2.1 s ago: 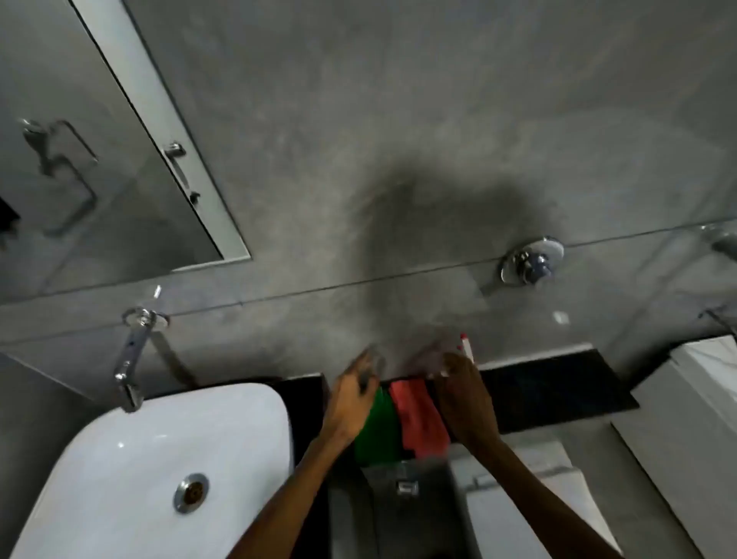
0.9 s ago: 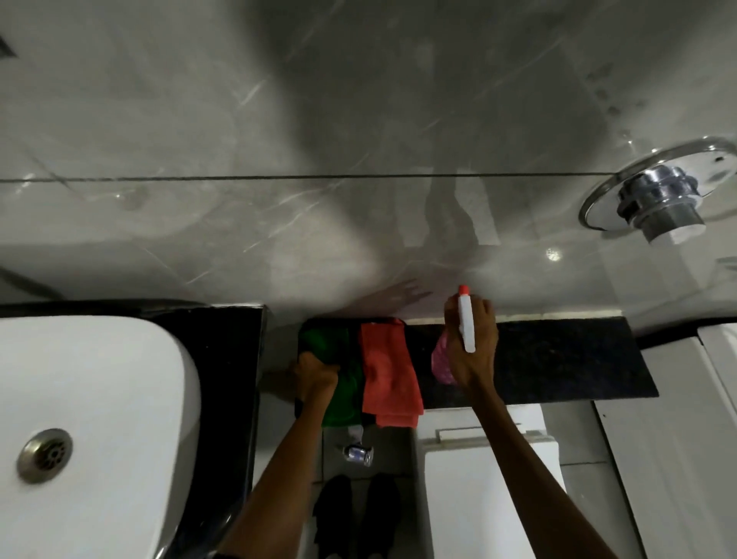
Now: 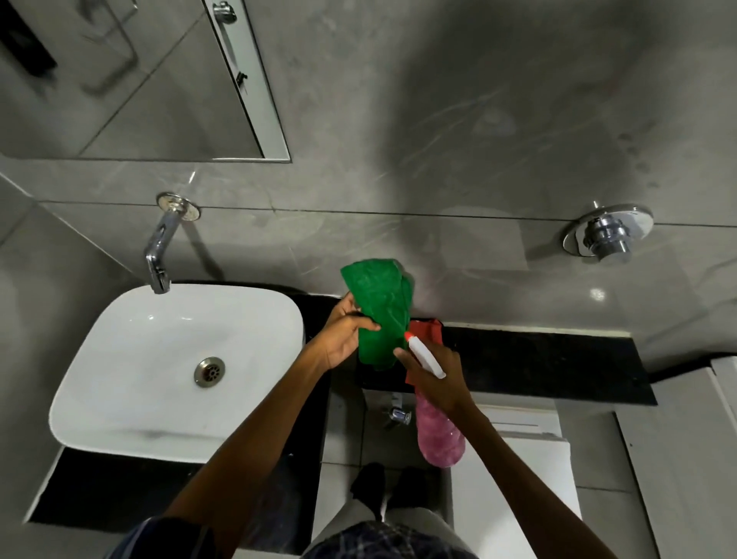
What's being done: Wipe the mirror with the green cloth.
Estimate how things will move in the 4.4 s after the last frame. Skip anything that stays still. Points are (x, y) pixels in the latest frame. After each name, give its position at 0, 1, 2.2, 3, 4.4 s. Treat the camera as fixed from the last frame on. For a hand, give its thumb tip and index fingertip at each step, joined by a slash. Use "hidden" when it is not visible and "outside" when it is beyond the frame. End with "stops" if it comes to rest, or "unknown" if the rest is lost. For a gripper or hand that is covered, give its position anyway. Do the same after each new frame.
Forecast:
green cloth: (380, 307) (408, 313) outside outside hidden
pink spray bottle: (435, 409) (484, 326) hidden hidden hidden
left hand: (377, 334)/(379, 299) (404, 332)/(403, 303) outside outside outside
right hand: (397, 347)/(409, 363) (487, 314)/(495, 307) outside outside unknown

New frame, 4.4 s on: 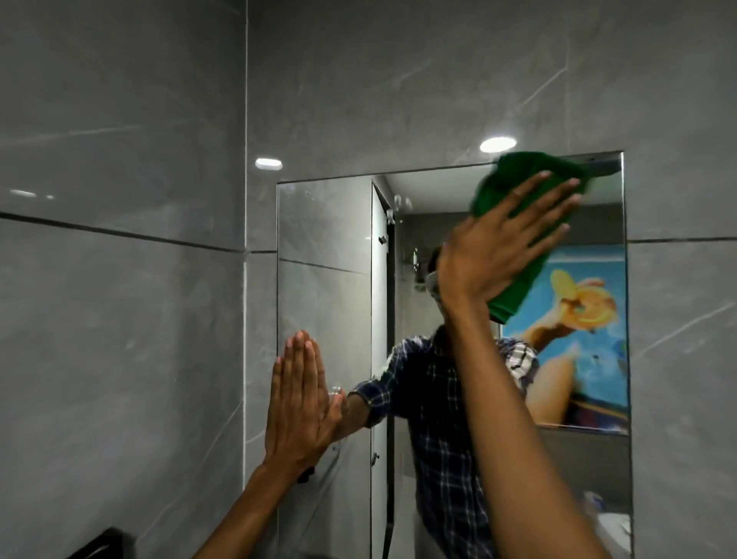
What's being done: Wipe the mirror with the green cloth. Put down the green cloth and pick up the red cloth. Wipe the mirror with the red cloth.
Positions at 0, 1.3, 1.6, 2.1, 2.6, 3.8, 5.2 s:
green cloth: (521, 225) (345, 340) (313, 442) outside outside outside hidden
red cloth: outside outside outside outside outside outside (547, 355)
left hand: (336, 387)/(308, 344) (303, 372)/(313, 342) (326, 457)/(330, 437) outside outside outside (330, 385)/(302, 344)
right hand: (482, 210)/(549, 181) (331, 353)/(328, 301) (327, 478)/(325, 406) outside outside outside (511, 352)/(600, 332)

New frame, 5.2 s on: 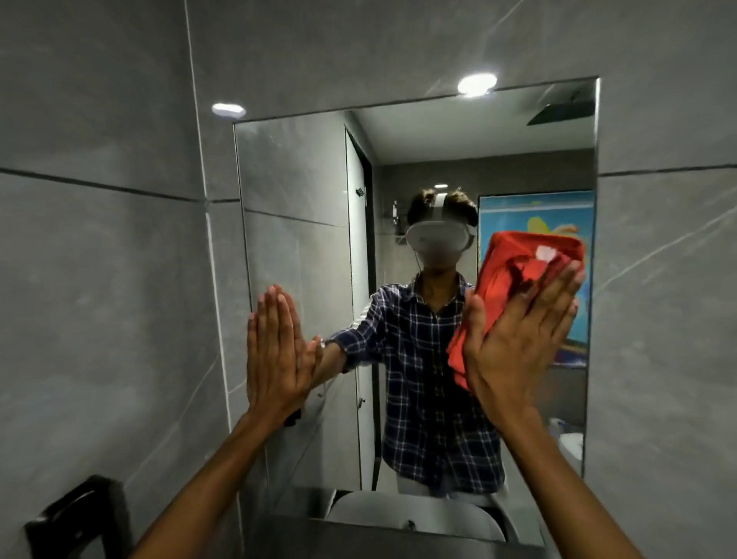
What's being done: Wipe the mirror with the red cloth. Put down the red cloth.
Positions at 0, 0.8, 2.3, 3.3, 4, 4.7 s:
red cloth: (512, 294) (544, 259) (532, 157) (281, 310) outside outside
left hand: (305, 335)/(275, 297) (300, 342)/(277, 299) (302, 337)/(279, 296) (295, 354)/(292, 319) outside outside
right hand: (479, 293)/(562, 269) (537, 263)/(595, 212) (520, 171)/(582, 98) (289, 315)/(281, 269) outside outside

